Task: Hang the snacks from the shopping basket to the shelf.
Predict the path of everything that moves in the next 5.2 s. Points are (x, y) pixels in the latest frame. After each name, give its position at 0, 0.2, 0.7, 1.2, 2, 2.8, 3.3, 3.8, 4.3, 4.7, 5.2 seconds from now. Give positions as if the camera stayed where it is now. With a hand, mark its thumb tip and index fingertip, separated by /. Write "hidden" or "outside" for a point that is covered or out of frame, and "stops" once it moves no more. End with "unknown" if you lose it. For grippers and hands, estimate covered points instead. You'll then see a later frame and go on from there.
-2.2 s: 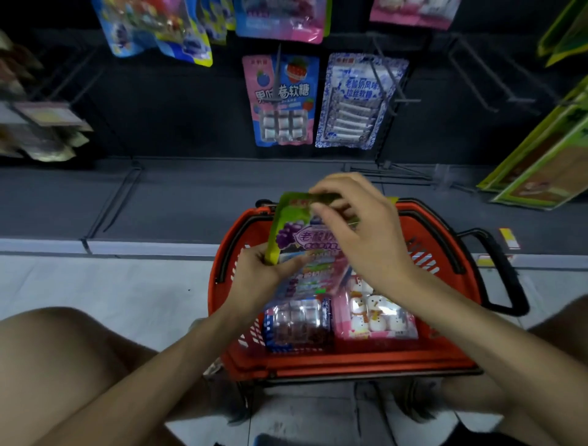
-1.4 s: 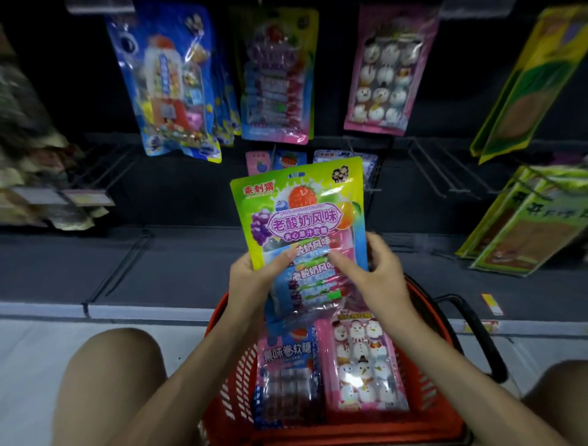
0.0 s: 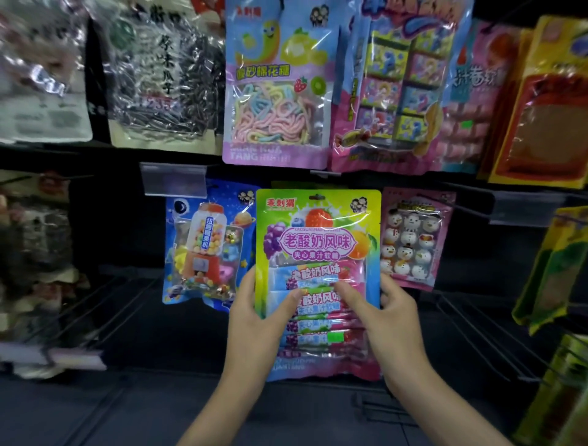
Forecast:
green yogurt gummy packet: (319, 283) (319, 279) (316, 253) (310, 246) (310, 242) (308, 240) stops
left hand: (302, 288)/(279, 260) (303, 280)/(260, 243) (302, 255)/(266, 228) (295, 254)/(265, 229) (294, 256)/(265, 228) (296, 258)/(263, 232) (300, 271)/(274, 245) (340, 362)/(328, 314) outside outside outside
right hand: (340, 288)/(344, 281) (335, 279)/(339, 280) (330, 248)/(340, 259) (325, 244)/(336, 249) (324, 243)/(337, 244) (320, 251)/(349, 239) (338, 267)/(366, 249) (378, 357)/(395, 303) outside outside outside

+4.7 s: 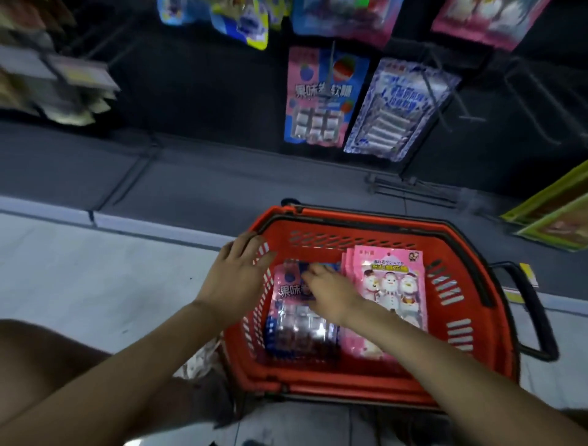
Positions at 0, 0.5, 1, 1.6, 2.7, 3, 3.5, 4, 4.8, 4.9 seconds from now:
pink and blue fruit roll candy packet: (301, 311) (300, 314) (294, 312) (304, 306) (370, 228) (404, 190) (526, 137) outside (385, 238) (353, 264)
left hand: (254, 282)/(266, 254) (257, 277)/(267, 257) (257, 275)/(265, 259) (275, 279)/(276, 264) (361, 242)/(351, 231) (387, 205)/(377, 200) (454, 171)/(445, 141) (532, 87)/(514, 55) (359, 243)/(349, 227) (334, 267)/(329, 253)
right hand: (313, 301)/(306, 280) (295, 279)/(281, 263) (304, 274)/(289, 270) (311, 263)/(308, 262) (413, 222)/(469, 188) (419, 232)/(420, 214) (518, 189)/(526, 163) outside (415, 258)/(418, 254) (400, 277)/(400, 269)

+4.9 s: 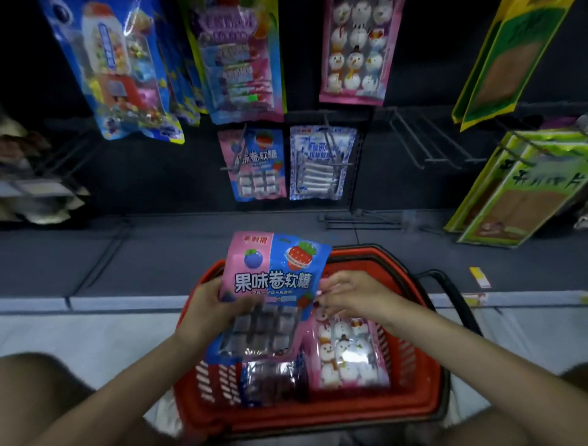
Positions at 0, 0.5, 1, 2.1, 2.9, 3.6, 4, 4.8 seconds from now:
pink and blue fruit roll candy packet: (266, 297) (263, 338) (270, 337) stops
pink snowman marshmallow packet: (345, 342) (345, 342) (343, 331) (383, 194) (411, 106) (407, 63) (402, 62) (393, 61)
left hand: (258, 304)/(253, 292) (243, 330)/(246, 319) (316, 338)/(303, 317) (344, 171)/(344, 164) outside outside outside (365, 44)/(339, 35)
right hand: (319, 301)/(321, 294) (335, 319)/(339, 314) (348, 336)/(369, 319) (398, 195)/(404, 185) (425, 108)/(433, 97) (423, 72)/(432, 61) (419, 65)/(426, 57) (409, 59)/(413, 56)

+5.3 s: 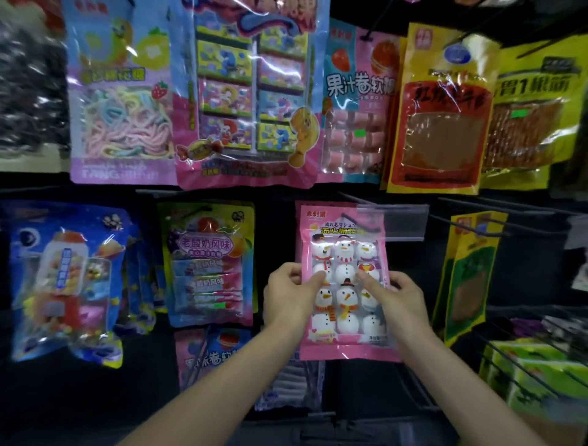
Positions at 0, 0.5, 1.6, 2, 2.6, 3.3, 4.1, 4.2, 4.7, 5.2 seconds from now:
pink snowman marshmallow packet: (345, 281) (338, 264) (328, 259) (329, 240) stops
left hand: (323, 269)/(315, 271) (315, 260)/(307, 264) (309, 270)/(285, 259) (314, 313)/(294, 279) outside outside outside outside outside outside
right hand: (355, 273)/(368, 273) (346, 260)/(359, 264) (348, 273)/(372, 261) (349, 322)/(369, 290) outside outside outside outside outside outside/(433, 439)

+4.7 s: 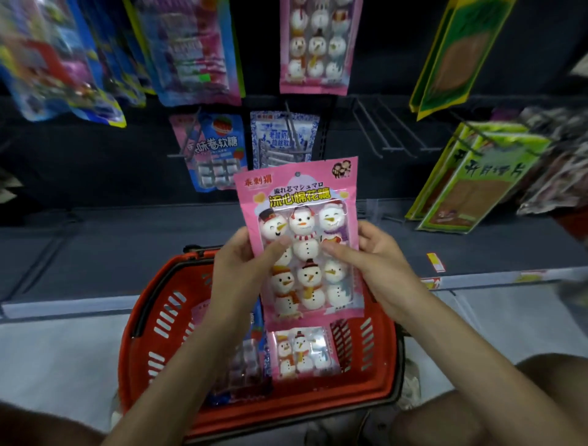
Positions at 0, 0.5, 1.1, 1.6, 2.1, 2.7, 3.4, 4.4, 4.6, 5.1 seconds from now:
pink snowman marshmallow packet: (304, 244) (343, 143) (370, 93) (358, 67) (350, 62) (352, 70) (347, 63) (326, 39) stops
left hand: (286, 240)/(284, 233) (307, 158)/(302, 141) outside outside outside outside (314, 27)/(305, 29) (300, 9)/(286, 13) (299, 9)/(286, 14) (296, 13)/(281, 7)
right hand: (325, 249)/(330, 230) (370, 148)/(378, 130) (392, 79)/(402, 68) (384, 49)/(392, 40) (377, 34)/(383, 25) (380, 34)/(383, 33) (369, 33)/(384, 28) (345, 11)/(354, 11) (344, 9)/(351, 10) (343, 19)/(358, 12)

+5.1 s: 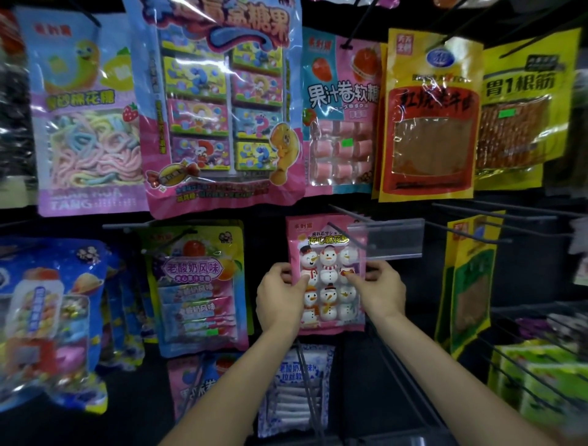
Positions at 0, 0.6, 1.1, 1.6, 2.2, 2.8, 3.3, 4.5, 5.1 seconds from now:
pink snowman marshmallow packet: hidden hidden outside outside outside outside outside (411, 375) (411, 366)
clear plastic price tag holder: (388, 239) (388, 239) (388, 239) (388, 239) (388, 239) (388, 239) (388, 239) (388, 239) (394, 217)
left hand: (304, 271)/(290, 265) (301, 310)/(283, 297) outside outside outside outside outside (341, 267)/(345, 210) (354, 223)/(352, 216)
right hand: (348, 272)/(360, 264) (359, 314)/(384, 286) outside outside outside outside outside (426, 378)/(425, 343) (421, 357)/(419, 330)

